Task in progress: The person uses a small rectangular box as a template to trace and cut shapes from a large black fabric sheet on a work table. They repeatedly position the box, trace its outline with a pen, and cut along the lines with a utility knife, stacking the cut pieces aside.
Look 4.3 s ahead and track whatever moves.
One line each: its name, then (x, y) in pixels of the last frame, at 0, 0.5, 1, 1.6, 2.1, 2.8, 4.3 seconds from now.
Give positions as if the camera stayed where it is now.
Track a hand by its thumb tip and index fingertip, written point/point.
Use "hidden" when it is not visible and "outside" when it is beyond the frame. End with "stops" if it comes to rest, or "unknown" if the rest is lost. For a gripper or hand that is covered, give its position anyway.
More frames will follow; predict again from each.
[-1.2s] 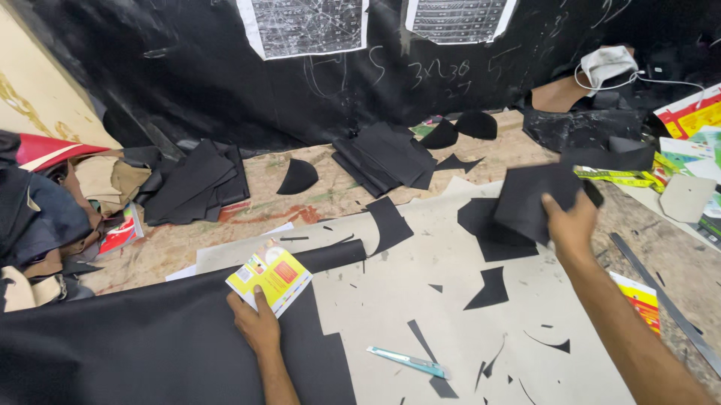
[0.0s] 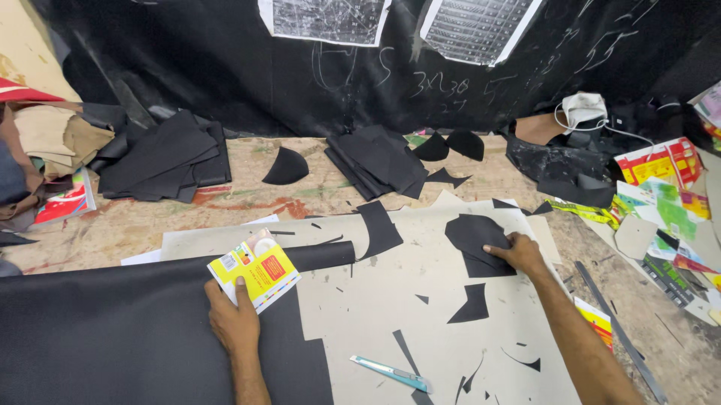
yellow printed box template: (255, 271) (261, 266) (261, 266) (275, 264) outside outside (512, 334)
large black fabric sheet: (146, 335) (146, 335) (146, 335) (146, 335) (146, 335) (146, 335) outside
stack of cut black fabric pieces: (479, 243) (430, 200) (164, 160) (178, 176) stops
left hand: (240, 279)/(225, 281) (247, 277)/(236, 279) (247, 278)/(240, 278) (261, 276)/(246, 276) outside outside outside
right hand: (484, 249)/(507, 242) (430, 195)/(440, 183) (194, 197)/(164, 170) outside outside outside (533, 356)/(537, 349)

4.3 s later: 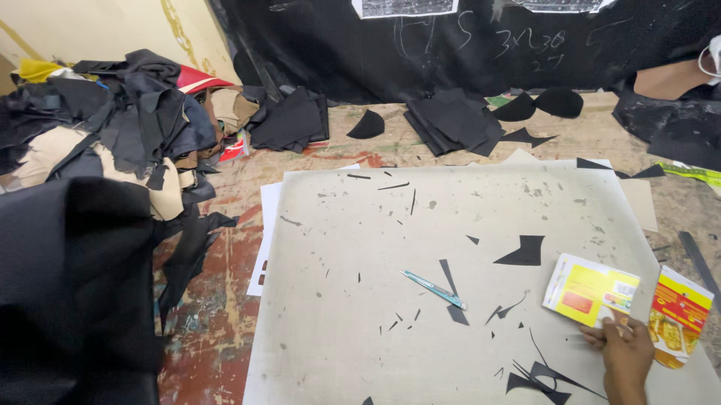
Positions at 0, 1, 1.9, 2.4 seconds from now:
yellow printed box template: (590, 292) (632, 289) (596, 231) hidden
large black fabric sheet: (73, 292) hidden (119, 339) (119, 339)
teal utility knife: (435, 289) (441, 314) outside hidden
angular black fabric scrap: (524, 252) (524, 252) (554, 254) hidden
left hand: (137, 265)/(127, 266) (422, 310)/(431, 306) outside unknown
right hand: (611, 316)/(621, 314) (659, 312)/(672, 304) (619, 249)/(620, 241) outside

